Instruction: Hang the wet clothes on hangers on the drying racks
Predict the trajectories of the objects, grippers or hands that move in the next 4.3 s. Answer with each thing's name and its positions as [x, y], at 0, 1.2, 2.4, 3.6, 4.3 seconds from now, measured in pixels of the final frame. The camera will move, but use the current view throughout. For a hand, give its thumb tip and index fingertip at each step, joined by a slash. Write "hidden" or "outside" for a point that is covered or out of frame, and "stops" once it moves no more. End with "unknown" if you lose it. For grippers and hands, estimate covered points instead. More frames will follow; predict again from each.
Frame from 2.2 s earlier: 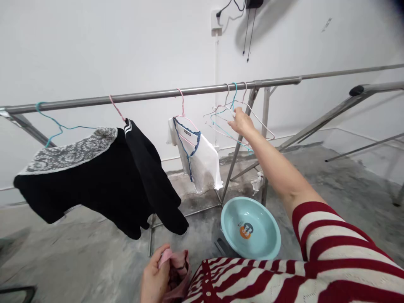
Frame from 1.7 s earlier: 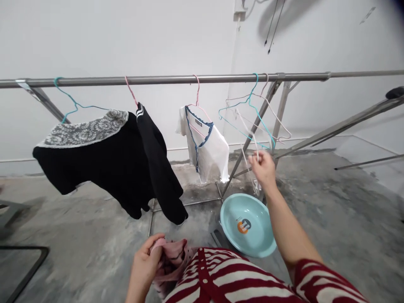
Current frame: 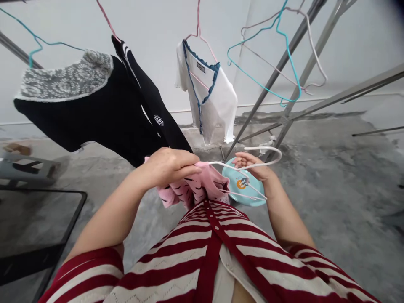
pink sweater with black dashes: [193, 185] [198, 174] [199, 179] [197, 187] [207, 175]
white hanger: [232, 173] [191, 153] [148, 148] [186, 163] [250, 144]
left hand: [202, 169]/[195, 170] [165, 168]/[164, 164] [131, 168]/[129, 162] [159, 175]/[162, 170] [150, 166]/[152, 169]
right hand: [242, 170]/[234, 160] [236, 149]/[232, 150] [278, 170]/[280, 170] [234, 176]/[238, 177] [264, 166]/[268, 164]

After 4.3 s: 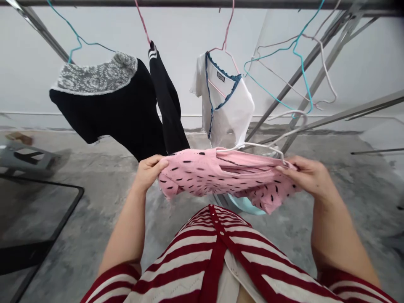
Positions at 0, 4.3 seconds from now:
pink sweater with black dashes: [224, 175] [239, 124]
white hanger: [268, 148] [246, 48]
right hand: [280, 170]/[282, 169] [244, 113]/[253, 104]

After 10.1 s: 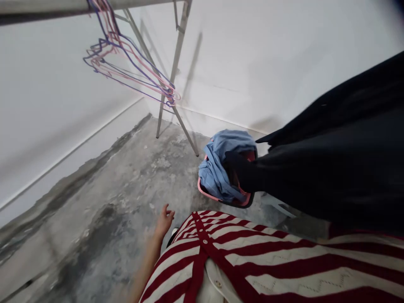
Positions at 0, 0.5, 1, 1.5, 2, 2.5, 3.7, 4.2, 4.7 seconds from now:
navy blazer: hidden hidden hidden outside outside [40, 279] [71, 266] [45, 292] outside
purple hanger: [129, 63] [129, 63] [129, 63] [129, 63] [129, 63] [129, 63] [135, 68] [134, 123] [133, 173]
left hand: [173, 210]/[169, 204] [151, 230]/[146, 224] outside unknown

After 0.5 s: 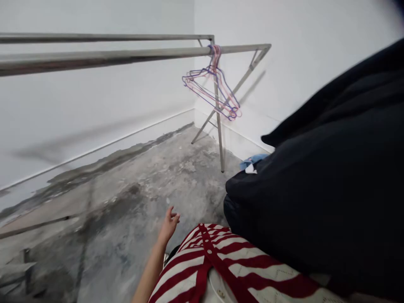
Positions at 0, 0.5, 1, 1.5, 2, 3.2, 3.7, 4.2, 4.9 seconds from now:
navy blazer: hidden [76, 201] [32, 259] [64, 225] [117, 203] [131, 206] [114, 214] [94, 224] [81, 214]
purple hanger: [211, 88] [211, 88] [211, 88] [211, 88] [211, 88] [214, 87] [198, 123] [183, 160] [140, 202]
left hand: [178, 213]/[173, 207] [44, 243]/[37, 225] outside outside [117, 222]/[113, 210] [107, 205]/[111, 198] unknown

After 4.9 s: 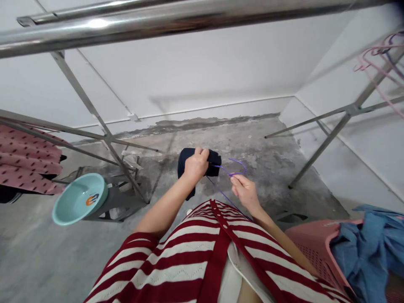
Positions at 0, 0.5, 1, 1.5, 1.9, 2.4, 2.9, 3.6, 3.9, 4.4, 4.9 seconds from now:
navy blazer: [194, 167] [215, 171] [197, 173] [212, 187] [197, 176] [183, 177] [191, 165] [214, 160] [212, 177] [212, 169] [219, 172]
purple hanger: [226, 178] [262, 176] [296, 185] [265, 181] [235, 169] [209, 163] [192, 133] [179, 137] [205, 157] [197, 148] [224, 151]
left hand: [201, 158]/[205, 151] [205, 171]/[197, 152] [144, 125]/[149, 122] [206, 169]/[201, 158] [189, 162]/[171, 162] [163, 165]/[150, 162] [159, 148]/[152, 144] [148, 153]/[145, 147] [160, 158]/[160, 152] [165, 157]/[166, 153] [195, 163]/[191, 143]
right hand: [233, 179]/[229, 180] [267, 177]/[265, 173] [295, 183]/[283, 181] [268, 180]/[259, 174] [257, 158]/[255, 156] [218, 164]/[215, 165] [233, 149]/[232, 146] [275, 148]/[276, 143] [269, 155]/[259, 140] [256, 154]/[260, 151] [253, 162]/[245, 160]

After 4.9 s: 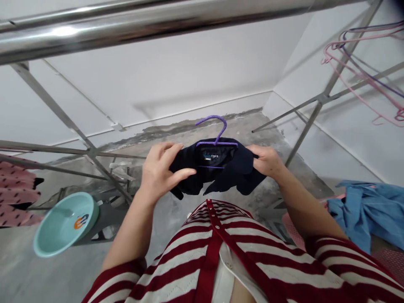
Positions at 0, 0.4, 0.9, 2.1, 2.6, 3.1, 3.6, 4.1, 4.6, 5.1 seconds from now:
navy blazer: [215, 171] [211, 176] [212, 180] [194, 171] [168, 179] [161, 177] [159, 182] [129, 192] [57, 193] [63, 194]
purple hanger: [217, 150] [214, 156] [207, 164] [209, 145] [169, 156] [126, 162] [157, 164] [109, 158] outside outside
left hand: [190, 165]/[183, 145] [192, 157]/[194, 153] [201, 164]/[202, 156] [138, 167]/[143, 165] [127, 182]/[125, 165] [107, 179]/[112, 178] [122, 173]/[131, 169] [87, 177]/[83, 168] [101, 231]/[90, 202] [113, 211]/[105, 207]
right hand: [245, 157]/[238, 156] [239, 161]/[233, 160] [239, 165]/[230, 165] [229, 154]/[229, 153] [199, 160]/[199, 160] [215, 150]/[215, 147] [193, 172]/[193, 173] [126, 193]/[127, 186] outside outside

